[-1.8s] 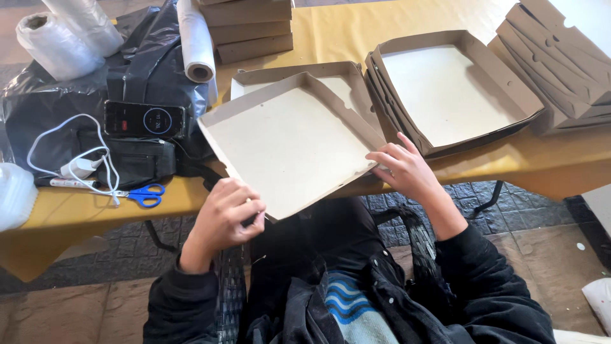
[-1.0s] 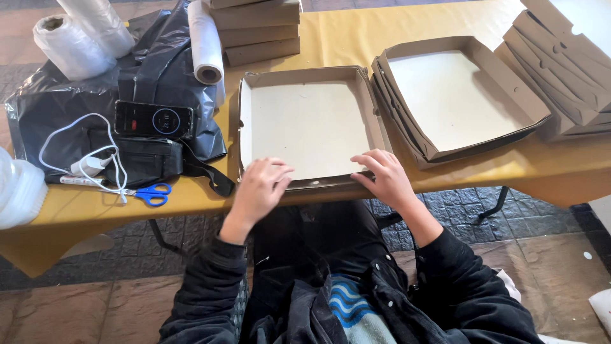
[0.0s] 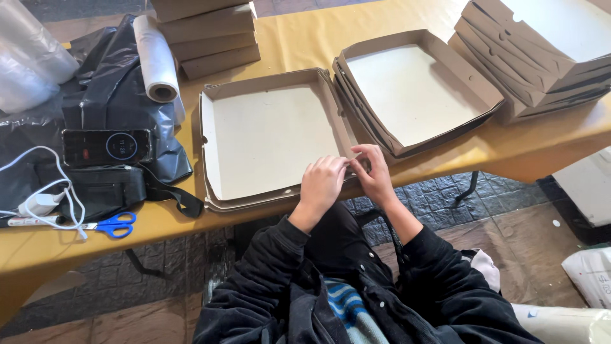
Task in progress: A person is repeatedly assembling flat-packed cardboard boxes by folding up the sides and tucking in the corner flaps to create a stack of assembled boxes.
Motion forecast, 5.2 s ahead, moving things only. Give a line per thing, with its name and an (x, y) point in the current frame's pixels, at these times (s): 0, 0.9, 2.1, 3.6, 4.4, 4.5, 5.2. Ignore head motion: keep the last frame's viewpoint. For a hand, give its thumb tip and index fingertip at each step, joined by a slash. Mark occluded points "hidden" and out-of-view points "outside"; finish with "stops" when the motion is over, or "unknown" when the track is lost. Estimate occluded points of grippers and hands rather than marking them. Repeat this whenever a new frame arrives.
left hand: (345, 169)/(347, 162) (350, 169)/(346, 167) (252, 222)/(250, 220) (343, 174)/(342, 170) (342, 165)/(343, 161) (343, 164)/(344, 161) (265, 174)/(262, 168)
right hand: (350, 160)/(352, 149) (363, 154)/(355, 145) (348, 165)/(349, 153) (349, 163)/(349, 153) (349, 162)/(347, 154) (351, 162)/(349, 153) (351, 156)/(341, 150)

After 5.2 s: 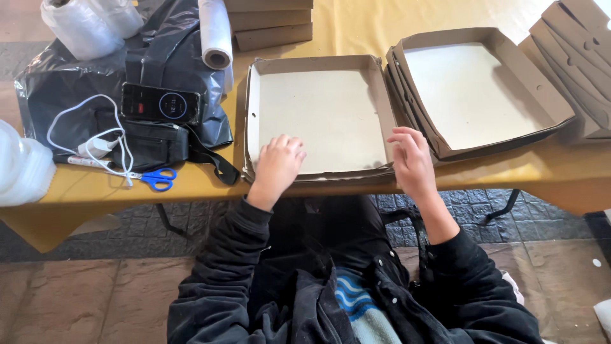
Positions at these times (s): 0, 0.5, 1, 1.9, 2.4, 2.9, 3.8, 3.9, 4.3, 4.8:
brown cardboard tray with white interior: (477, 92) (477, 92) (477, 92) (477, 92) (480, 86) (480, 86) (478, 77) stops
left hand: (304, 154)/(301, 147) (295, 166)/(280, 145) (299, 165)/(284, 143) (433, 143)/(450, 134) (448, 136)/(450, 137) (446, 141)/(447, 137) (458, 128)/(448, 110) (458, 129)/(449, 111) (457, 133)/(452, 112) (460, 135)/(461, 116)
right hand: (396, 150)/(387, 141) (364, 165)/(368, 145) (367, 168)/(369, 148) (459, 148)/(465, 139) (459, 148)/(484, 131) (449, 147)/(484, 128) (471, 143)/(508, 126) (469, 145)/(498, 132) (470, 146)/(495, 137) (468, 147)/(487, 141)

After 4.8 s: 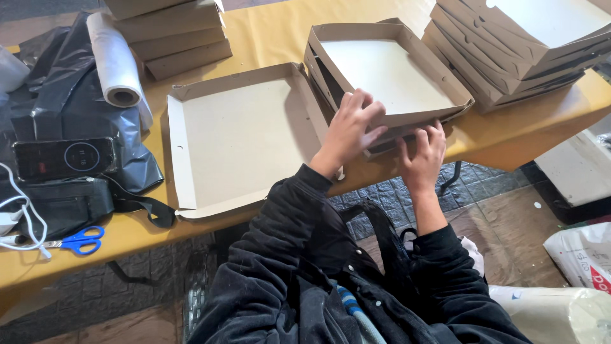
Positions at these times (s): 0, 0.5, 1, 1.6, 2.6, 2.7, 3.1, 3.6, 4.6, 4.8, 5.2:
brown cardboard tray with white interior: (385, 73) (384, 75) (383, 77) (385, 65) (418, 57) (425, 57) (362, 77) (261, 118) (244, 144) stops
left hand: (384, 131)/(380, 113) (380, 134)/(377, 117) (374, 139)/(375, 126) (377, 140)/(378, 129) (374, 118)/(363, 112) (370, 120)/(359, 114) (307, 156)/(295, 148) (218, 198)/(205, 195) (210, 211)/(200, 211) (232, 205)/(223, 200) (315, 177)/(314, 165)
right hand: (396, 139)/(412, 130) (415, 132)/(427, 124) (468, 107)/(477, 95) (463, 105)/(472, 95) (453, 106)/(463, 93) (449, 106)/(459, 95) (430, 110)/(446, 89) (357, 153)/(359, 131) (325, 172)/(320, 167) (328, 166)/(321, 156) (327, 166)/(323, 150)

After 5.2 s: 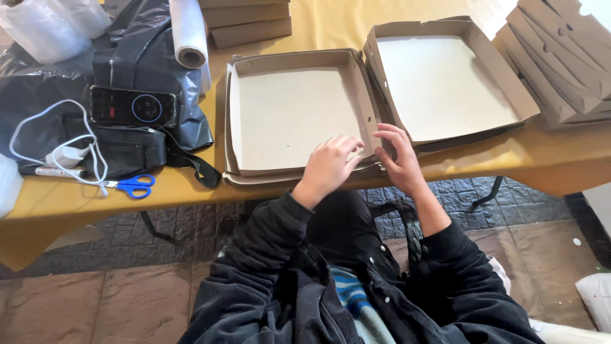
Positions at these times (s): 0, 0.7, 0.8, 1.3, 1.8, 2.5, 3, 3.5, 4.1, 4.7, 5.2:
brown cardboard tray with white interior: (299, 115) (300, 114) (299, 114) (299, 124) (284, 143) (303, 115) (296, 115) (298, 113) (297, 114) (306, 131) (302, 121)
left hand: (360, 159)/(361, 147) (370, 160)/(368, 152) (369, 159)/(367, 154) (360, 182)/(356, 177) (289, 217)/(291, 214) (252, 157)/(261, 152) (348, 159)/(352, 150) (363, 154)/(365, 150) (373, 158)/(370, 156) (361, 207)/(357, 202) (277, 196)/(279, 195)
right hand: (375, 149)/(374, 133) (383, 145)/(377, 134) (385, 143)/(377, 133) (385, 142)/(374, 133) (372, 149)/(372, 144) (358, 160)/(360, 153) (368, 148)/(369, 140) (377, 148)/(375, 139) (390, 146)/(378, 137) (391, 144)/(384, 135) (381, 150)/(378, 144)

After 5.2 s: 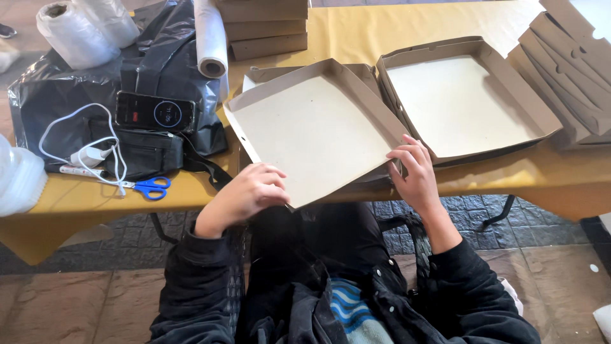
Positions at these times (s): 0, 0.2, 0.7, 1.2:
left hand: (287, 203)/(289, 202) (267, 184)/(269, 185) (266, 163)/(274, 166) (362, 175)/(365, 165)
right hand: (390, 163)/(387, 157) (380, 167)/(379, 162) (369, 168)/(368, 161) (382, 162)/(380, 155)

